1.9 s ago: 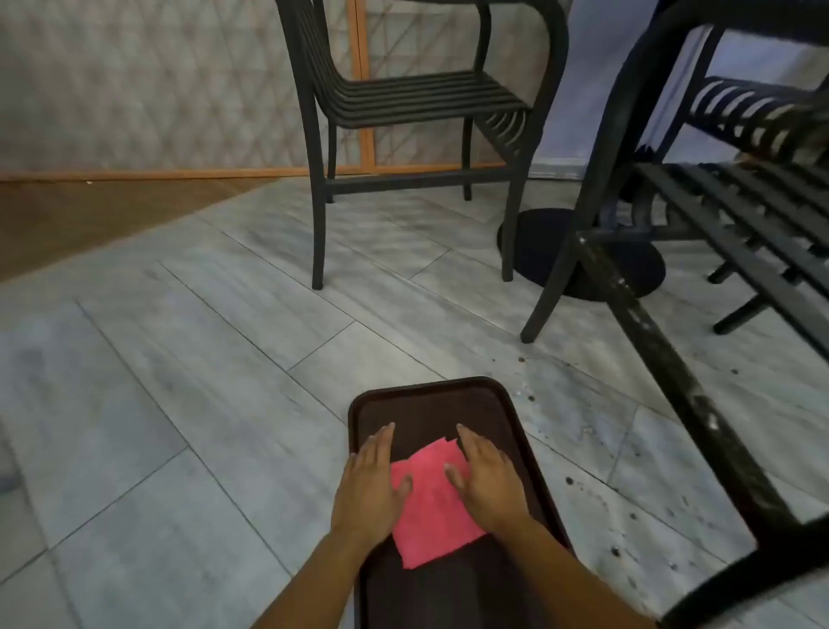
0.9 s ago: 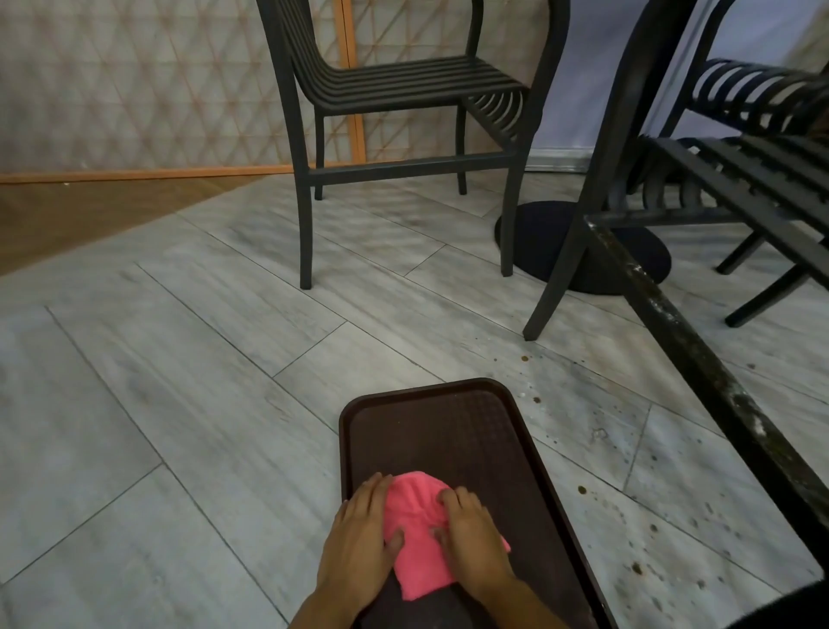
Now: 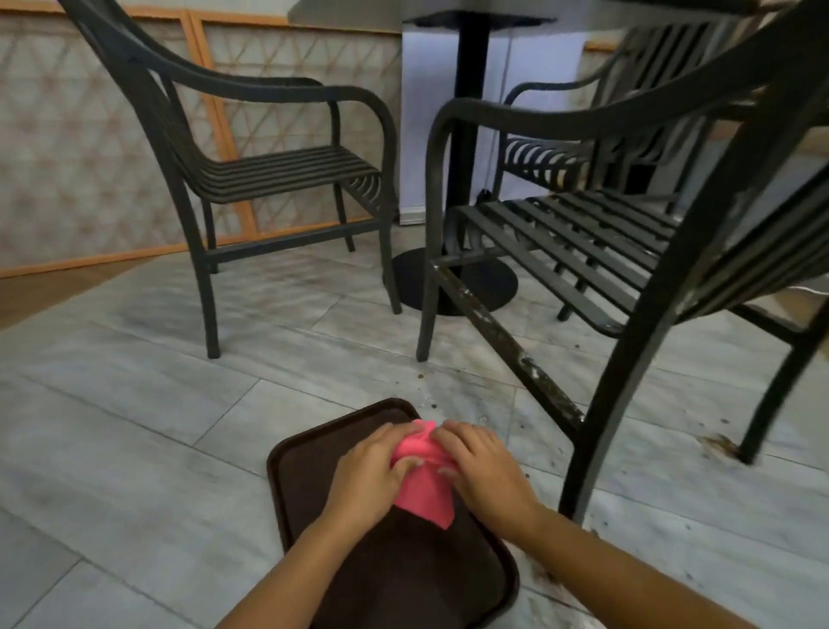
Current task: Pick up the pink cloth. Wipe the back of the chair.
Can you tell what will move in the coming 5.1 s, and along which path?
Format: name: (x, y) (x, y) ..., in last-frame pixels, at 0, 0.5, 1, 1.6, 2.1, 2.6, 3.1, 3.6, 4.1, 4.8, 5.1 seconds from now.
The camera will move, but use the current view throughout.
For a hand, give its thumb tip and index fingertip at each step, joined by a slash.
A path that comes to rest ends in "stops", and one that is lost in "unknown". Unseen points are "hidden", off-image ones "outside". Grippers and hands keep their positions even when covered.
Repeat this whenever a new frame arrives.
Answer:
pink cloth: (425, 473) (579, 487) (744, 448) outside outside (815, 182) (772, 241) outside (820, 140) (712, 224) (697, 255)
left hand: (422, 455)/(428, 418) (590, 444)/(591, 421) (753, 398)/(737, 376) outside (814, 6)/outside outside outside (758, 58)/(789, 55) (738, 57)/(780, 95) (750, 67)/(794, 82) (728, 114)/(770, 107)
right hand: (436, 466)/(431, 432) (534, 507)/(559, 421) (714, 441)/(749, 387) outside outside (822, 166)/(810, 115) (775, 237)/(759, 186) outside (786, 152)/(801, 89) (668, 256)/(702, 194) (670, 287)/(694, 221)

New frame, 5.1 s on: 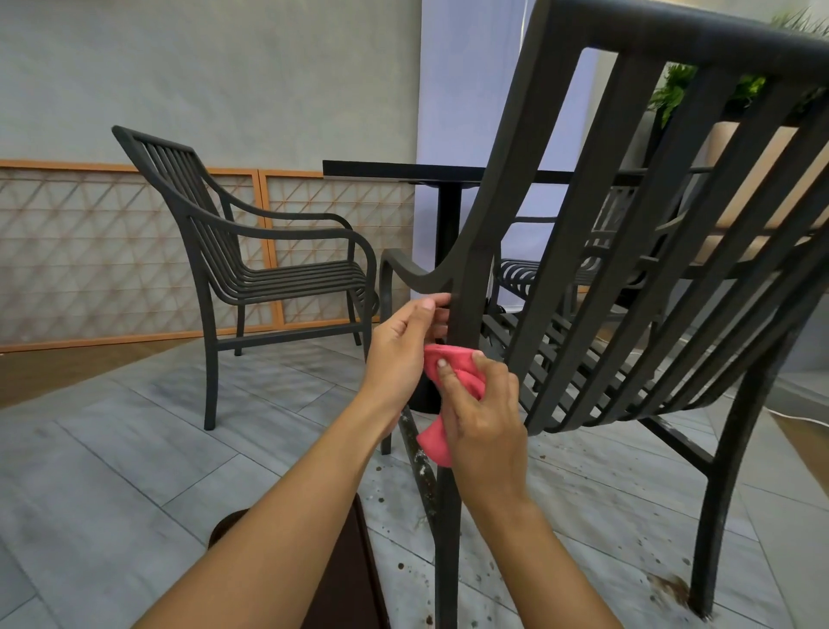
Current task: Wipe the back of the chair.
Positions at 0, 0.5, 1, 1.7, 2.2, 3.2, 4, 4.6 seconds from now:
pink cloth: (443, 383) (460, 315) (456, 368) (464, 449) (447, 414) (442, 489) (452, 396) (444, 450)
left hand: (427, 300)/(455, 297) (411, 324)/(447, 333) (421, 327)/(445, 320) (464, 332)/(455, 322) (464, 332)/(457, 327) (459, 332)/(456, 328) (445, 359)/(454, 362) (446, 364)/(451, 356)
right hand: (445, 404)/(444, 359) (466, 347)/(462, 292) (447, 434)/(453, 371) (440, 455)/(441, 415) (476, 352)/(491, 323) (462, 439)/(474, 410) (464, 385)/(460, 349) (451, 444)/(452, 411)

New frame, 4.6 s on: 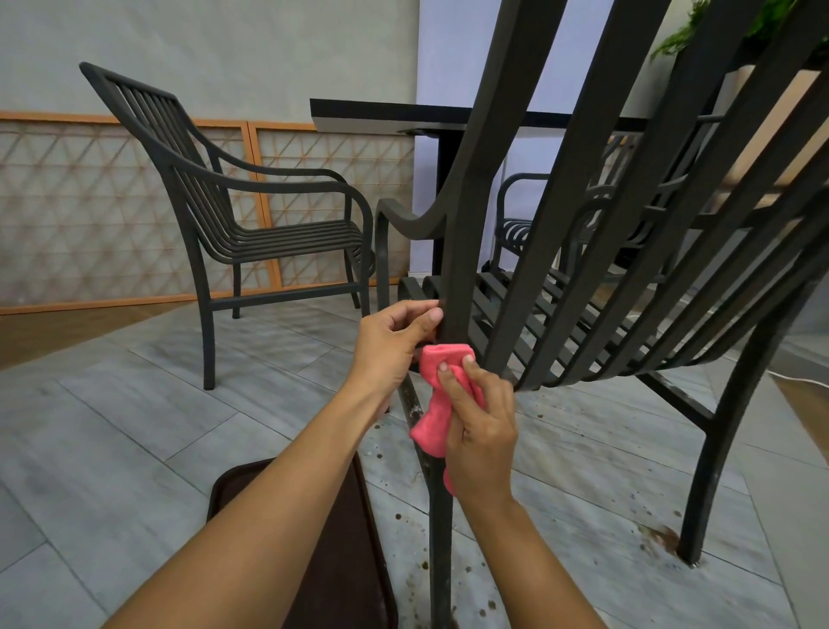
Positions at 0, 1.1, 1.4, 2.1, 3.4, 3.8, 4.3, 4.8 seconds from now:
pink cloth: (437, 399) (460, 459) (439, 446) (438, 499) (424, 428) (422, 455) (430, 504) (428, 447)
left hand: (439, 311)/(444, 302) (449, 350)/(445, 336) (451, 362)/(444, 346) (449, 364)/(448, 353) (433, 371)/(439, 355) (434, 371)/(440, 356) (434, 372)/(441, 356) (445, 384)/(440, 375)
right hand: (444, 393)/(446, 360) (484, 416)/(488, 379) (455, 411)/(468, 377) (458, 457)/(464, 430) (445, 411)/(454, 372) (443, 434)/(446, 412) (451, 476)/(451, 453) (433, 413)/(468, 382)

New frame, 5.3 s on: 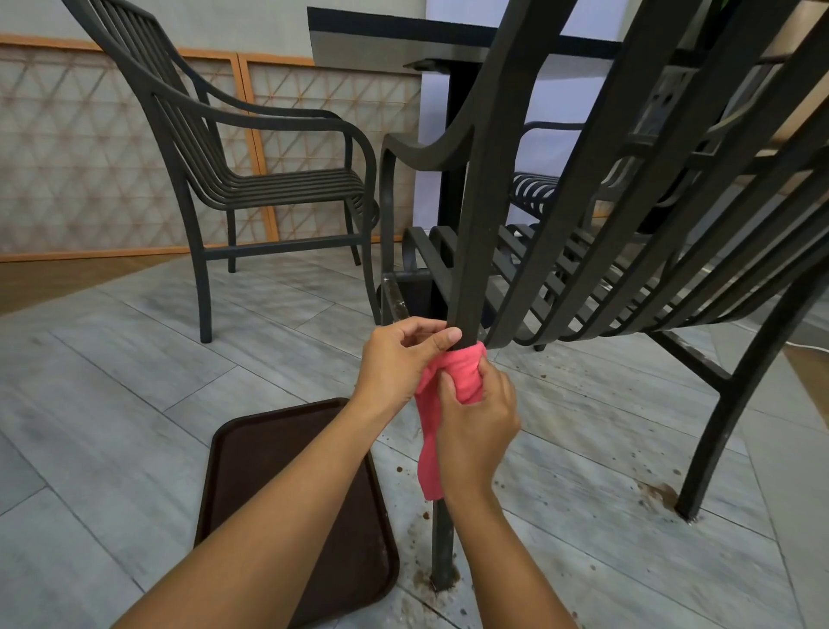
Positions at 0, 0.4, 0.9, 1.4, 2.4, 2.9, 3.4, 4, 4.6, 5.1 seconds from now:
pink cloth: (438, 396) (432, 427) (444, 484) (451, 467) (438, 514) (455, 546) (430, 508) (431, 538) (431, 558) (427, 508)
left hand: (461, 332)/(454, 323) (458, 331)/(454, 324) (474, 354)/(456, 327) (470, 369)/(461, 348) (471, 368)/(459, 346) (462, 415)/(448, 385) (457, 422)/(449, 400) (457, 421)/(445, 399) (458, 421)/(445, 401) (448, 452)/(441, 451)
right hand: (441, 370)/(474, 349) (438, 407)/(466, 389) (449, 442)/(464, 414) (460, 418)/(461, 392) (457, 465)/(455, 440) (475, 508)/(477, 472) (452, 479)/(464, 453) (456, 508)/(459, 483) (451, 523)/(459, 498) (434, 479)/(466, 458)

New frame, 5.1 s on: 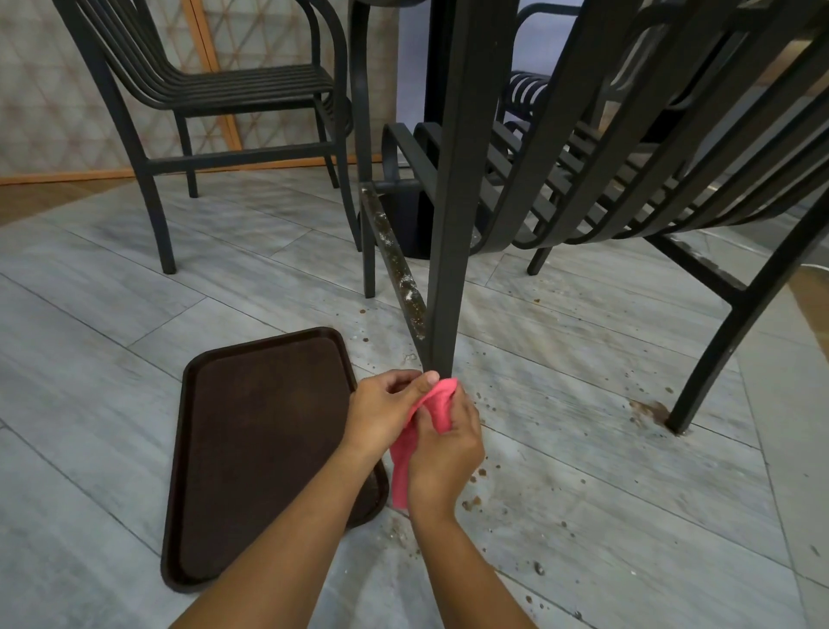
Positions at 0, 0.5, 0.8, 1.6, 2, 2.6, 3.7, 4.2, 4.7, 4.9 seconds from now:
pink cloth: (414, 432) (431, 416) (423, 425) (464, 488) (430, 468) (438, 504) (424, 441) (431, 446) (434, 463) (425, 505)
left hand: (438, 372)/(429, 372) (441, 377)/(436, 380) (441, 375)/(436, 378) (438, 406)/(427, 391) (437, 408)/(426, 395) (438, 407)/(428, 397) (439, 400)/(429, 398) (433, 411)/(421, 401) (434, 427)/(422, 416) (434, 418)/(421, 410)
right hand: (422, 402)/(457, 379) (423, 398)/(447, 379) (420, 417)/(445, 392) (473, 461)/(468, 430) (447, 435)/(439, 415) (451, 464)/(430, 462) (421, 425)/(437, 424) (417, 436)/(437, 436) (429, 457)/(429, 455) (435, 470)/(433, 463)

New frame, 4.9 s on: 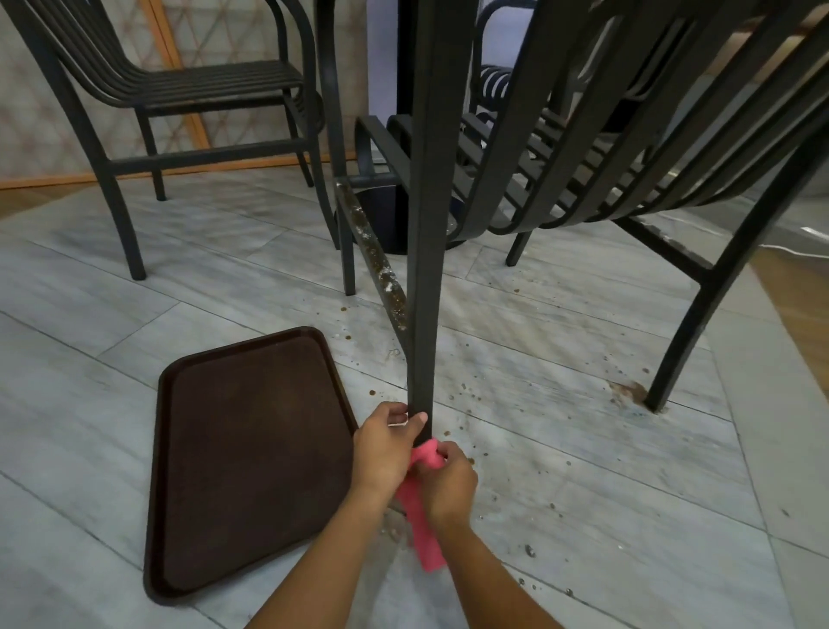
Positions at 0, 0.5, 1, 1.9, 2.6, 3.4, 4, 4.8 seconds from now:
pink cloth: (416, 497) (463, 493) (441, 502) (465, 547) (418, 522) (436, 539) (439, 511) (436, 528)
left hand: (421, 409)/(407, 403) (429, 412)/(421, 399) (429, 415)/(420, 396) (426, 426)/(411, 403) (418, 435)/(409, 426) (419, 436)/(409, 426) (419, 448)/(416, 435) (419, 449)/(415, 438)
right hand: (424, 462)/(421, 454) (455, 453)/(444, 458) (437, 455)/(436, 473) (457, 485)/(450, 499) (436, 470)/(435, 488) (437, 483)/(443, 502) (434, 457)/(421, 458) (438, 474)/(422, 477)

